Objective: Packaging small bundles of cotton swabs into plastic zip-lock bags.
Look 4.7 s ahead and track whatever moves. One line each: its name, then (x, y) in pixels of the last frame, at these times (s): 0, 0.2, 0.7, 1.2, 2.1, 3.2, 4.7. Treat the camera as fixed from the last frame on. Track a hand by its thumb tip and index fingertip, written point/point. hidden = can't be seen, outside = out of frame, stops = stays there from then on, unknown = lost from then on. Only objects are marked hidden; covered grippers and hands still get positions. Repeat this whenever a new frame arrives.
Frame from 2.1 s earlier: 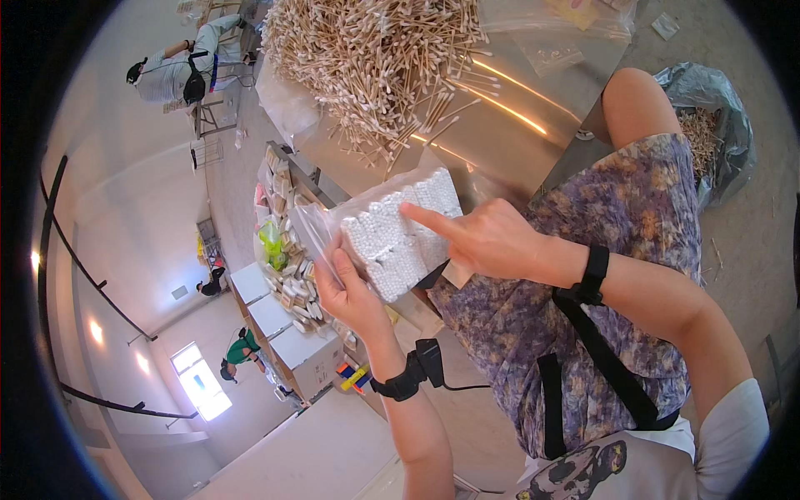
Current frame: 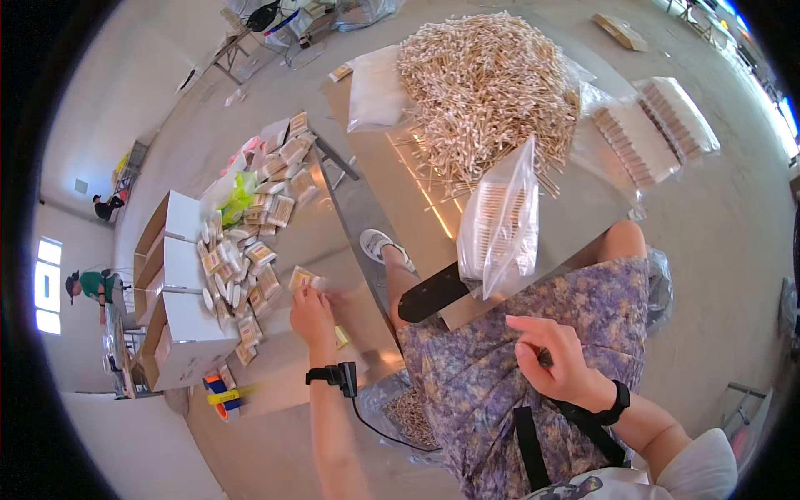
large clear zip-lock bag of swab packets: (500, 222) (500, 222) (500, 222) (500, 222) (500, 233) (506, 235) (523, 235)
small packet of cotton swabs: (305, 282) (307, 281) (303, 281) (510, 338) (561, 185) (544, 207) (550, 210)
left hand: (321, 297)/(315, 291) (322, 297)/(316, 292) (314, 296)/(309, 294) (500, 343)/(486, 329) (493, 242)/(502, 249) (564, 273)/(547, 280) (615, 269)/(619, 297)
right hand: (521, 343)/(514, 316) (527, 353)/(518, 327) (508, 361)/(496, 340) (508, 357)/(514, 281) (521, 203)/(510, 179) (566, 256)/(537, 201) (546, 249)/(545, 221)

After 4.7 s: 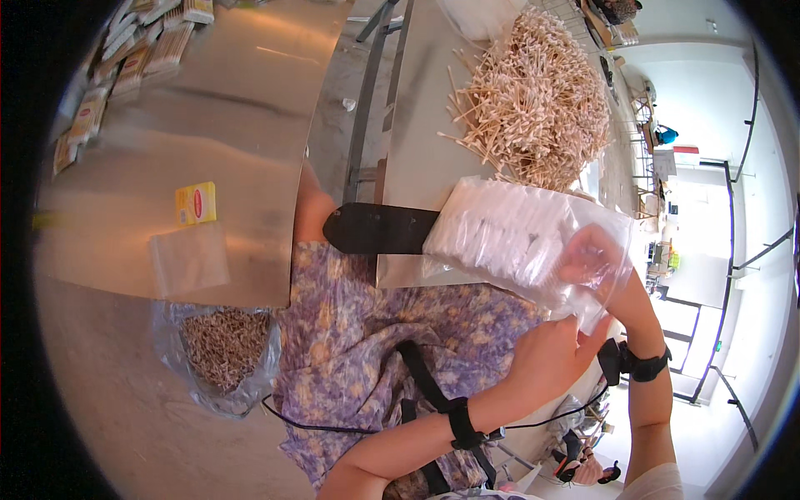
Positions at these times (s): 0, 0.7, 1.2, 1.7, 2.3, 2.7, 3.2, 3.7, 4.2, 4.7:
small packet of cotton swabs: (578, 250) (569, 249) (559, 230) (565, 228) (565, 228) (565, 228) (565, 228) hidden hidden hidden
small packet of cotton swabs: (88, 115) (88, 115) (88, 115) (92, 113) (130, 153) (202, 268) (646, 336) (639, 264) (633, 256) (594, 243)
left hand: (605, 329)/(572, 346) (609, 335)/(594, 345) (582, 338)/(569, 338) (110, 115)/(86, 114) (142, 154)/(130, 142) (147, 270)/(199, 222) (575, 373)/(601, 328) (560, 297)/(581, 252) (564, 306)/(598, 243) (554, 305)/(593, 234)
right hand: (560, 276)/(570, 255) (551, 289)/(566, 280) (540, 278)/(552, 265) (605, 270)/(607, 262) (601, 318)/(601, 310) (503, 413)/(530, 387) (626, 362)/(638, 316) (622, 282)/(642, 261) (617, 281)/(631, 255) (592, 271)/(589, 247)

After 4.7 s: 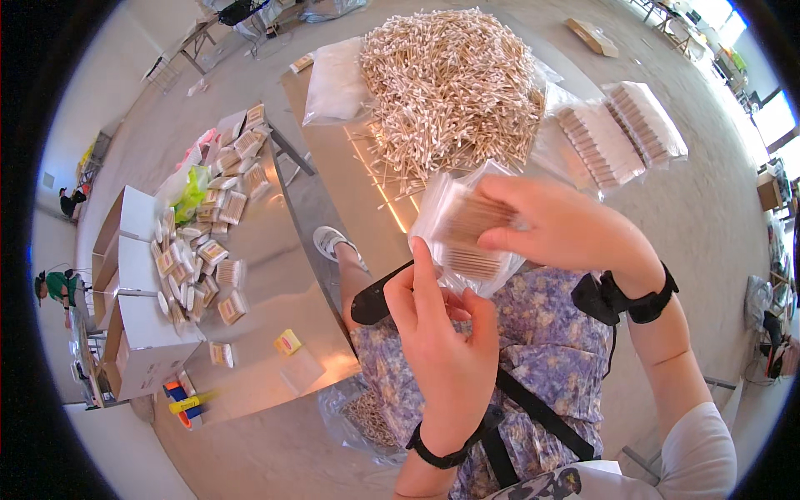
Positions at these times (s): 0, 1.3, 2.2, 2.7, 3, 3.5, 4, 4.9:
large clear zip-lock bag of swab packets: (468, 237) (464, 230) (466, 223) (472, 225) (463, 229) (456, 213) (486, 207) (472, 210)
small packet of cotton swabs: (465, 219) (469, 219) (474, 202) (472, 205) (460, 226) (462, 199) (469, 209) (469, 209)
left hand: (465, 297)/(412, 238) (496, 301)/(483, 262) (496, 236)/(485, 202) (517, 245)/(509, 205) (504, 254)/(492, 209) (495, 281)/(478, 234) (246, 312)/(215, 309) (239, 255)/(224, 242)
right hand: (491, 239)/(488, 213) (480, 213)/(468, 197) (518, 178)/(517, 179) (496, 164)/(493, 161) (497, 172)/(493, 169) (531, 165)/(521, 138) (601, 215)/(594, 192) (577, 253)/(575, 230)

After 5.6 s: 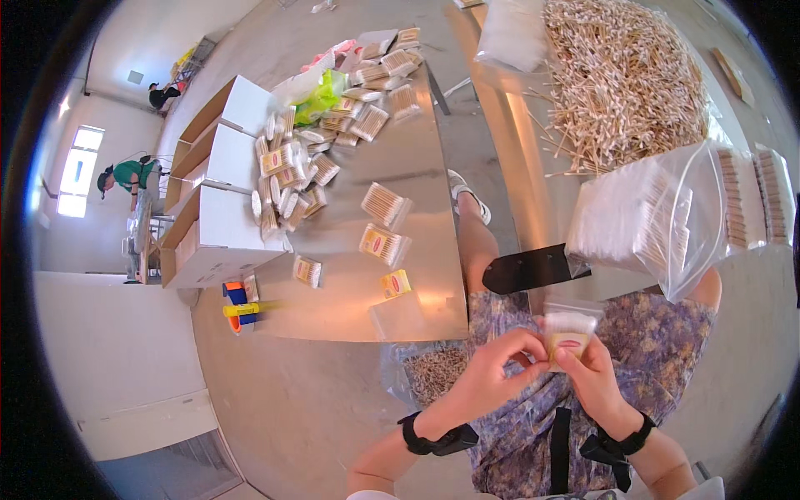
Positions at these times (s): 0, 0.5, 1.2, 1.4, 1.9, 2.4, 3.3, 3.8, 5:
large clear zip-lock bag of swab packets: (648, 219) (648, 219) (648, 219) (648, 219) (648, 219) (648, 219) (661, 215) (648, 218) (666, 220)
small packet of cotton swabs with yellow label: (569, 335) (762, 241) (699, 207) (670, 204) stops
small packet of cotton swabs with yellow label: (384, 244) (391, 242) (460, 261) (693, 291) (787, 256) (775, 232) (763, 265) (735, 239) (713, 261)
left hand: (536, 358)/(533, 346) (399, 254)/(369, 231) (412, 269)/(417, 255) (590, 275)/(595, 242) (699, 245)/(684, 215) (646, 251)/(623, 199) (645, 277)/(684, 248) (640, 284)/(675, 252) (650, 284)/(657, 250)
right hand: (560, 352)/(561, 320) (741, 261)/(752, 214) (705, 220)/(709, 188) (678, 200)/(679, 166) (738, 254)/(740, 209) (730, 248)/(747, 216) (697, 280)/(721, 240) (690, 234)/(693, 203) (688, 273)/(702, 208)

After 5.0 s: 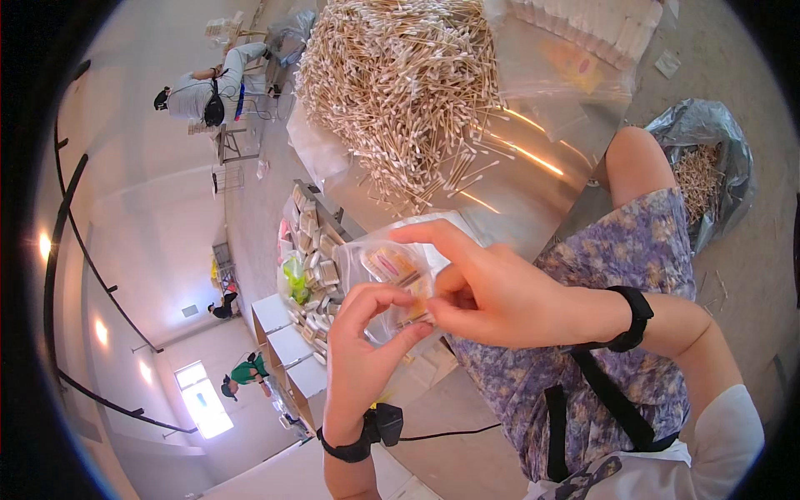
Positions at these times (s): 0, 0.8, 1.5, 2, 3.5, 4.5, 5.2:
large clear zip-lock bag of swab packets: (398, 272) (391, 269) (397, 273) (419, 260) (387, 291) (422, 302) (429, 353)
small packet of cotton swabs with yellow label: (416, 300) (412, 302) (419, 300) (402, 275) hidden hidden hidden
left hand: (423, 329)/(408, 302) (405, 348)/(401, 332) (422, 340)/(405, 333) (434, 317)/(407, 316) (334, 307)/(335, 306) (379, 319)/(371, 309) (475, 355)/(452, 348)
right hand: (439, 302)/(406, 231) (426, 307)/(401, 284) (449, 333)/(443, 322) (455, 212)/(454, 194) (451, 270)/(439, 253) (472, 304)/(422, 228) (479, 346)/(463, 348)

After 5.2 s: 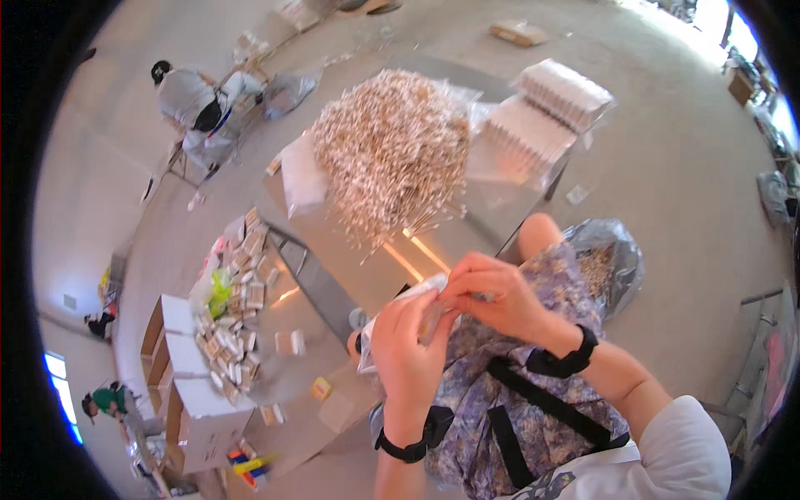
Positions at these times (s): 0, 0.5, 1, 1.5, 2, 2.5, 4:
large clear zip-lock bag of swab packets: (400, 322) (416, 336) (434, 323) (438, 316) (437, 311) (437, 307) (436, 243)
left hand: (449, 312)/(436, 296) (442, 325)/(436, 321) (428, 327)/(426, 317) (403, 331)/(399, 330) (392, 340)/(384, 338) (376, 347)/(369, 349) (412, 268)/(413, 263)
right hand: (452, 307)/(442, 302) (453, 318)/(451, 309) (464, 307)/(463, 298) (475, 287)/(474, 281) (478, 278)/(475, 272) (483, 270)/(480, 265) (459, 260)/(460, 240)

